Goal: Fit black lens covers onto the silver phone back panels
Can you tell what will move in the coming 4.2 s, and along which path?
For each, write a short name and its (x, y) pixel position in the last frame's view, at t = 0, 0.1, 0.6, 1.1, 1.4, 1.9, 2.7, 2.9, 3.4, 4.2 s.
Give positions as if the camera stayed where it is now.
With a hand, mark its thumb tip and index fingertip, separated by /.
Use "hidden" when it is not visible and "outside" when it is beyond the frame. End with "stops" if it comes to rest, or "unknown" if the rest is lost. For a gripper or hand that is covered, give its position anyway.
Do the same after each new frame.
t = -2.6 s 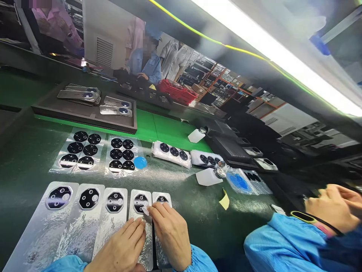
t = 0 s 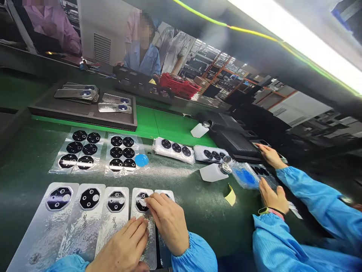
small folded white wipe: (144, 202) (144, 201) (144, 202) (143, 200) (143, 200) (143, 202) (160, 200) (164, 217) (155, 236) (150, 244)
left hand: (145, 265)/(151, 231) (147, 265)/(151, 231) (147, 264)/(152, 231) (147, 263)/(152, 231) (147, 260)/(152, 231) (147, 264)/(152, 231) (144, 268)/(151, 233) (142, 266)/(151, 234) (149, 245)/(151, 227) (149, 240)/(142, 244)
right hand: (149, 201)/(143, 204) (148, 202)/(141, 204) (148, 203)/(139, 203) (148, 203)/(139, 204) (148, 202)/(139, 204) (149, 202)/(137, 208) (161, 200)/(157, 203) (164, 212)/(161, 216) (157, 227)/(154, 233) (156, 247)/(150, 238)

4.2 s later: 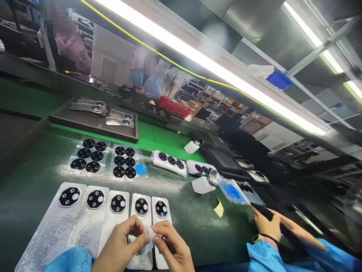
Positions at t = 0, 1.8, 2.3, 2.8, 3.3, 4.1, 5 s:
small folded white wipe: (150, 237) (218, 185) (217, 174) (207, 174) (123, 210) (121, 208) (121, 208)
right hand: (156, 238)/(150, 232) (217, 185)/(216, 192) (216, 177)/(220, 175) (207, 175)/(207, 178) (127, 207)/(126, 212) (130, 208)/(124, 210) (130, 209)/(124, 211)

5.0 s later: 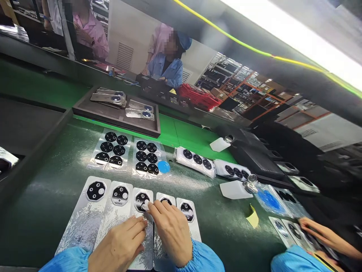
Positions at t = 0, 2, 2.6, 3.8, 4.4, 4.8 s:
left hand: (140, 240)/(148, 238) (148, 243)/(146, 238) (144, 242)/(147, 238) stops
right hand: (155, 209)/(150, 210) (154, 205)/(153, 210) (150, 202)/(147, 209) stops

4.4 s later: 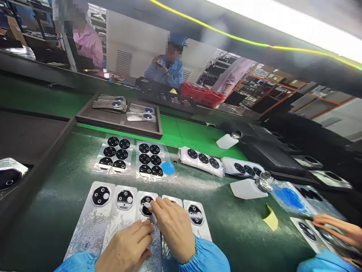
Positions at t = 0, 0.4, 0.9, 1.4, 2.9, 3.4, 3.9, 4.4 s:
small folded white wipe: (148, 206) (147, 205) (147, 204) (147, 205) (137, 206) (127, 205) (125, 208) (125, 209)
left hand: (149, 245)/(156, 241) (151, 244)/(156, 242) (150, 243)/(156, 241) (149, 244)/(155, 242) (151, 260)/(149, 253) (132, 252)/(136, 238) stops
right hand: (155, 206)/(153, 213) (155, 206)/(153, 213) (154, 205)/(153, 213) (154, 205)/(154, 213) (146, 205)/(142, 209) (136, 209)/(131, 212) stops

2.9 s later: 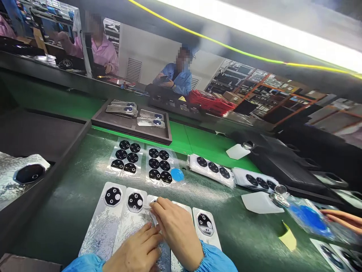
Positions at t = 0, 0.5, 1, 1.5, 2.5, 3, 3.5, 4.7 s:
small folded white wipe: (148, 208) (138, 207) (136, 209) (136, 210) (137, 208) stops
left hand: (162, 263)/(160, 257) (142, 253)/(147, 240) stops
right hand: (156, 209)/(153, 212) (146, 211)/(142, 213) (147, 210)/(141, 212) (147, 210)/(141, 213) (145, 209)/(142, 213) stops

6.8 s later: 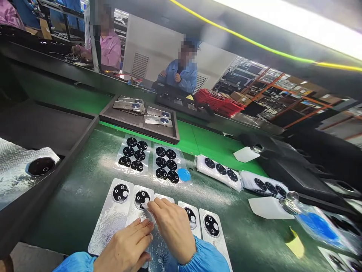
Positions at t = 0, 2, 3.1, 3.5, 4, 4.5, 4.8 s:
small folded white wipe: (145, 206) (261, 186) (145, 204) (145, 205) (144, 204) (145, 199) (141, 197)
right hand: (152, 205)/(152, 213) (263, 191)/(262, 191) (154, 205)/(151, 210) (153, 207)/(149, 210) (154, 207)/(149, 210) (151, 200)/(151, 206) (150, 199)/(147, 205)

